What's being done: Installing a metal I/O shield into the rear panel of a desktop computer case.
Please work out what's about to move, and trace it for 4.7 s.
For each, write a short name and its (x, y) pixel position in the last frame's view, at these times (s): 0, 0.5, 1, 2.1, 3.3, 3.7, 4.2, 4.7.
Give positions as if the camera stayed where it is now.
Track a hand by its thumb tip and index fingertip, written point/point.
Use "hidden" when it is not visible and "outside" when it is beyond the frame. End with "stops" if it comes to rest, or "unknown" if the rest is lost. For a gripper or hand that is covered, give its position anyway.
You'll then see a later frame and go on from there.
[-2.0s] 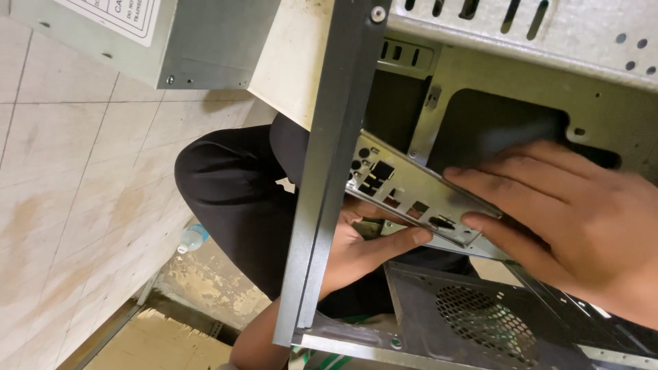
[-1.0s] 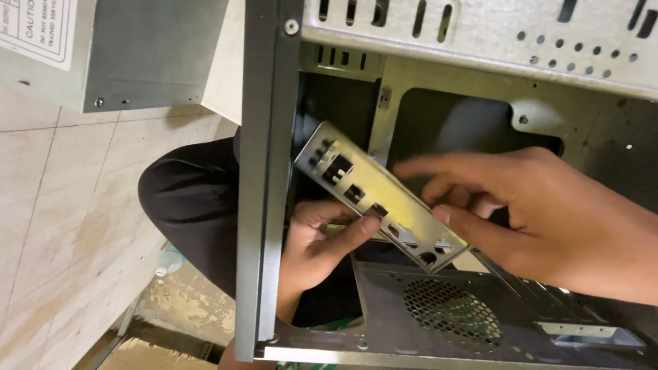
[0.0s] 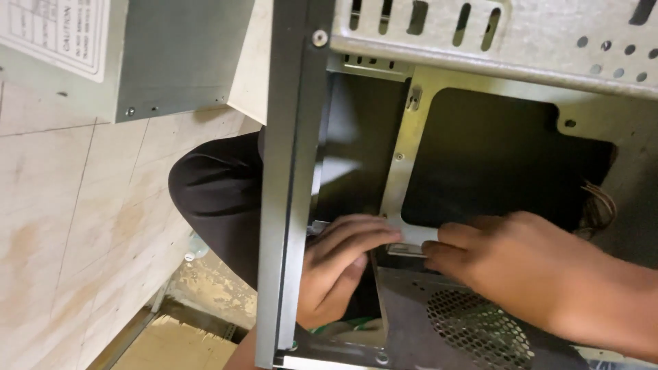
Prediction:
metal I/O shield: (375, 238) (388, 248) (398, 250) (417, 257) (421, 257) (421, 255) (452, 259) (452, 257)
left hand: (361, 256)/(397, 234) (383, 254)/(390, 246) (381, 249)/(387, 248) (382, 251)/(387, 240) (371, 234)/(380, 238) (371, 236)/(381, 238) (388, 245)/(392, 241) (388, 243)/(390, 240)
right hand: (480, 274)/(436, 263) (468, 281)/(422, 270) (450, 284)/(406, 282) (428, 283)/(406, 282) (404, 309)/(405, 283) (406, 306)/(401, 277) (535, 291)/(501, 253) outside/(492, 249)

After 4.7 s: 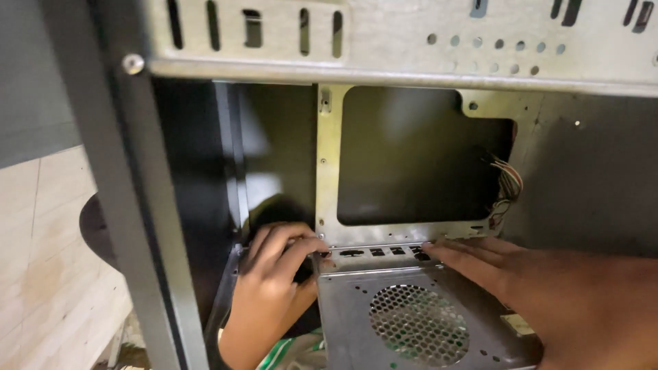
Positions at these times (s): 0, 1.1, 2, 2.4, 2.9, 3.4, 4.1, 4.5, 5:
metal I/O shield: (382, 255) (378, 274) (391, 295) (391, 309) (382, 295) (385, 300) (385, 294) (380, 279) (377, 274)
left hand: (321, 253)/(321, 250) (359, 256)/(311, 247) (359, 302)/(313, 283) (348, 316)/(319, 270) (340, 324)/(321, 285) (329, 329)/(321, 292) (325, 309)/(320, 275) (324, 278)/(315, 260) (331, 259)/(303, 265)
right hand: outside/(421, 237) (492, 360)/(437, 236) (508, 365)/(439, 244) outside/(429, 261) (506, 330)/(441, 235) (499, 339)/(432, 240) (498, 348)/(438, 229) stops

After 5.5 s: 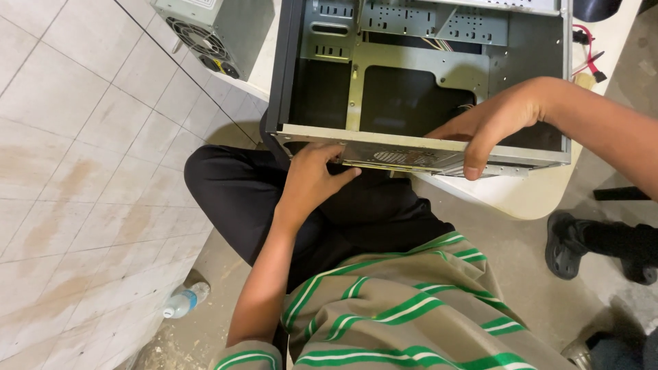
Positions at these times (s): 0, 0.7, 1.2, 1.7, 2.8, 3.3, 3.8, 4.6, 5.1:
left hand: (358, 171)/(350, 162) (366, 169)/(344, 166) (373, 169)/(354, 162) (372, 164)/(355, 163) (374, 165)/(324, 166) (374, 167)/(325, 167) (358, 165)/(341, 160) (363, 169)/(343, 161) (356, 172)/(338, 163)
right hand: (468, 176)/(428, 140) (466, 178)/(422, 144) (461, 177)/(416, 142) (458, 178)/(408, 151) (452, 178)/(407, 128) (440, 175)/(417, 142) (448, 174)/(423, 173) (443, 177)/(431, 177) (441, 174)/(434, 175)

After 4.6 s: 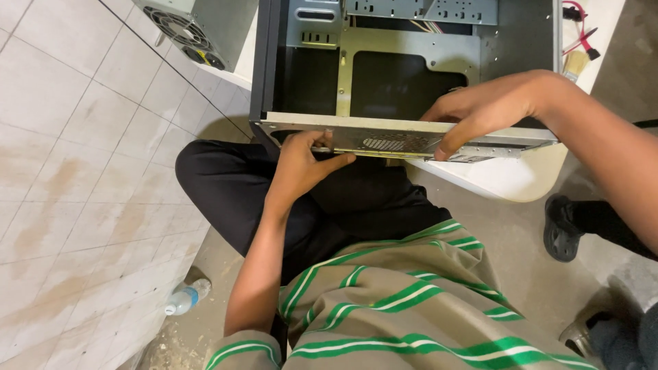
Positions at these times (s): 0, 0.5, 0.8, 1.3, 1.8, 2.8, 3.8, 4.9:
left hand: (354, 157)/(334, 150) (348, 160)/(329, 151) (342, 161)/(325, 153) (343, 160)/(327, 155) (352, 161)/(334, 154) (361, 160)/(329, 153) (355, 153)/(318, 160) (350, 153)/(340, 148)
right hand: (434, 160)/(423, 162) (432, 157)/(425, 159) (433, 158)/(421, 160) (426, 156)/(418, 159) (398, 132)/(405, 133) (403, 133)/(399, 150) (430, 142)/(433, 156) (425, 147)/(420, 156)

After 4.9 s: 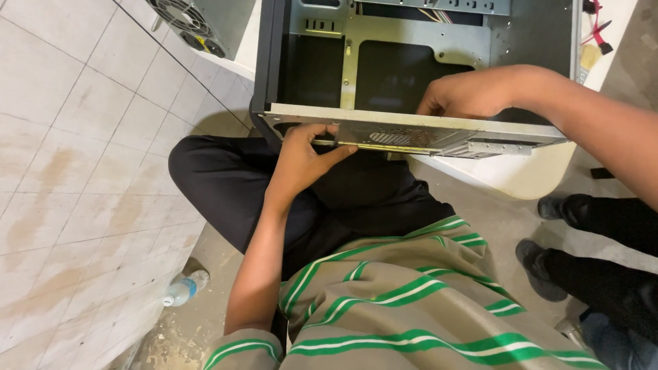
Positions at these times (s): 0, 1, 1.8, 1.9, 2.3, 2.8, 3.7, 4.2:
left hand: (354, 146)/(344, 141) (363, 145)/(352, 132) (347, 147)/(341, 129) (348, 146)/(341, 129) (349, 145)/(340, 131) (351, 143)/(345, 131) (344, 142)/(340, 124) (344, 148)/(341, 130)
right hand: (432, 141)/(427, 151) (411, 174)/(412, 154) (392, 182)/(407, 145) (389, 181)/(406, 142) (387, 178)/(412, 139) (387, 167)/(423, 123) (406, 250)/(382, 228) (423, 125)/(407, 138)

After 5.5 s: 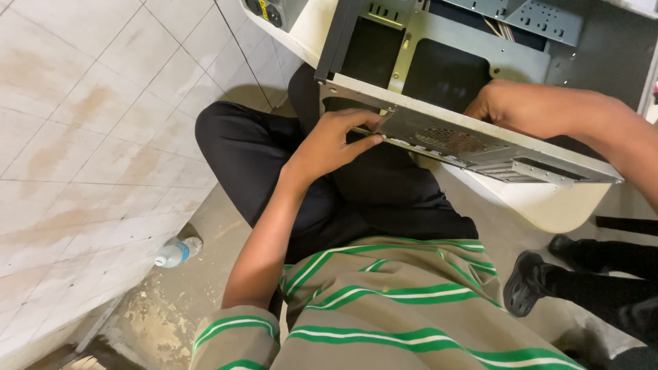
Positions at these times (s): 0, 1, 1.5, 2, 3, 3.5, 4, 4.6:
left hand: (382, 137)/(388, 129) (380, 138)/(380, 132) (394, 145)/(383, 126) (393, 148)/(366, 138) (406, 153)/(385, 122) (402, 141)/(383, 128) (404, 137)/(377, 129) (407, 142)/(393, 130)
right hand: (465, 153)/(471, 156) (477, 145)/(484, 157) (467, 146)/(464, 158) (483, 106)/(490, 107) (493, 162)/(494, 127) (491, 165)/(474, 133) (487, 162)/(483, 167) (492, 156)/(478, 161)

